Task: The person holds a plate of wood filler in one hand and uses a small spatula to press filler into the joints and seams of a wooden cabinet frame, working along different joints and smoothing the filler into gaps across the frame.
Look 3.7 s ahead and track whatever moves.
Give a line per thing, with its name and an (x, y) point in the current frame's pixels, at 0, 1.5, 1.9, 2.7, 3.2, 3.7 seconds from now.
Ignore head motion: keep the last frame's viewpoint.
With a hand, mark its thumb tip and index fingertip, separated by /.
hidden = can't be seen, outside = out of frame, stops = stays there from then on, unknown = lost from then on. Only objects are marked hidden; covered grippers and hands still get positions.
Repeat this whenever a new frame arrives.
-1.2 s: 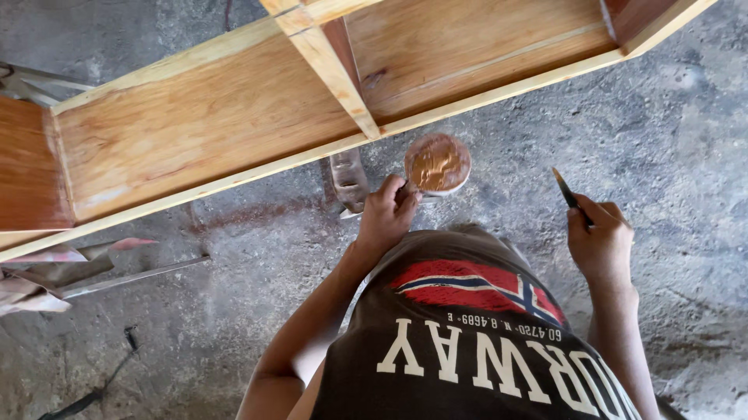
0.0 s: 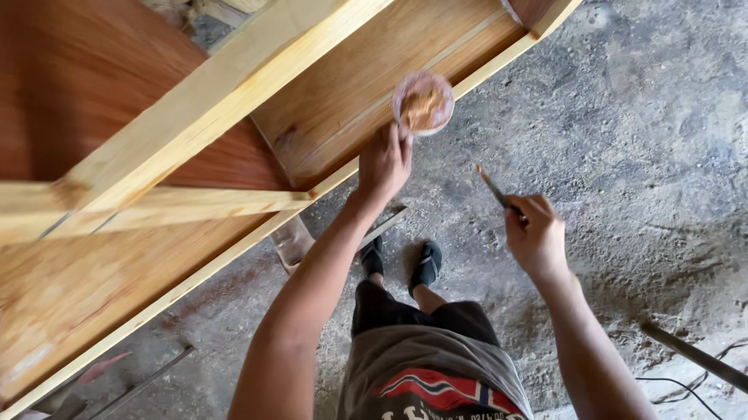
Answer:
round plate of wood filler: (423, 104) (410, 45) (444, 48) (446, 41) stops
small metal spatula: (498, 194) (519, 123) (538, 67) outside outside outside
left hand: (416, 126)/(405, 125) (408, 86)/(398, 85) (428, 86)/(415, 85) (444, 64)/(435, 59) (460, 61)/(439, 55) (452, 58)/(438, 51)
right hand: (510, 200)/(506, 193) (529, 130)/(525, 119) (555, 74)/(548, 66) outside (620, 1)/outside outside

